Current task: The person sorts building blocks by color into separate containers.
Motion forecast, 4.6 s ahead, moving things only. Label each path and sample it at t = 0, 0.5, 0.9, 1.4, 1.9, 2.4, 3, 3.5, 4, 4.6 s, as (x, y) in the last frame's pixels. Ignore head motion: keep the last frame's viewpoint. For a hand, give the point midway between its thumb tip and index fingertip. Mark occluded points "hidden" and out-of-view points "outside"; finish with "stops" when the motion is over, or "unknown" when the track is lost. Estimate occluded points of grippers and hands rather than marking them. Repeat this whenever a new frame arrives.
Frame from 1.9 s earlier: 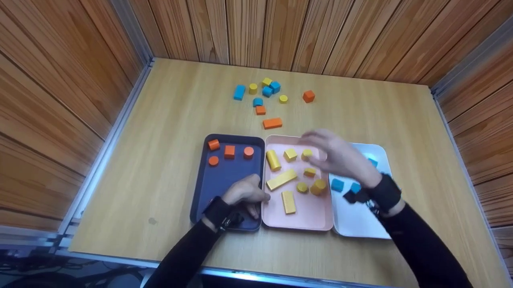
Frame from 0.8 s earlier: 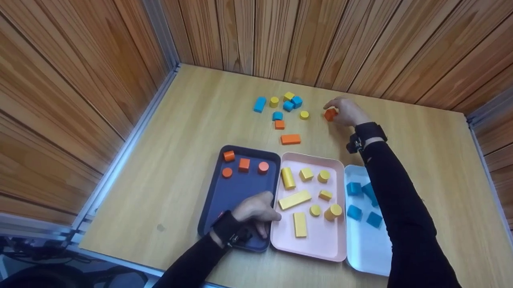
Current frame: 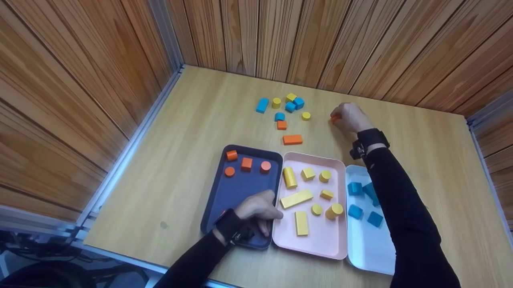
orange cube: (335, 118) (352, 124) (359, 157) (329, 198) (317, 205) (271, 176) hidden hidden hidden (239, 180)
left hand: (279, 219) (279, 216) (281, 216) (314, 198) (323, 204) (278, 178) (250, 182) (248, 182) (251, 181) (281, 144)
right hand: (338, 120) (351, 123) (358, 162) (333, 202) (323, 209) (354, 221) (347, 248) (348, 246) stops

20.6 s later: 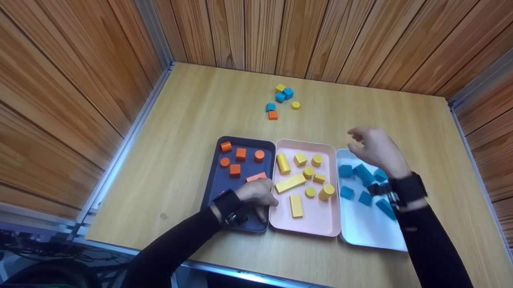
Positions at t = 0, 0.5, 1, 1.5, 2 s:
right hand: (351, 141) (313, 110) (300, 104) stops

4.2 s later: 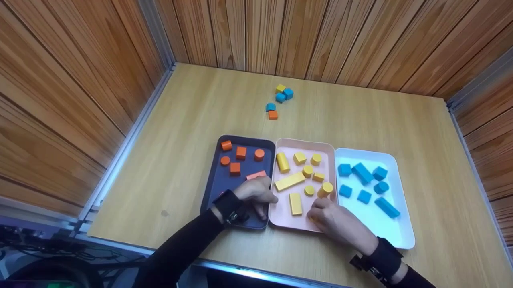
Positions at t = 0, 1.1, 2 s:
right hand: (315, 221) (316, 131) (296, 92)

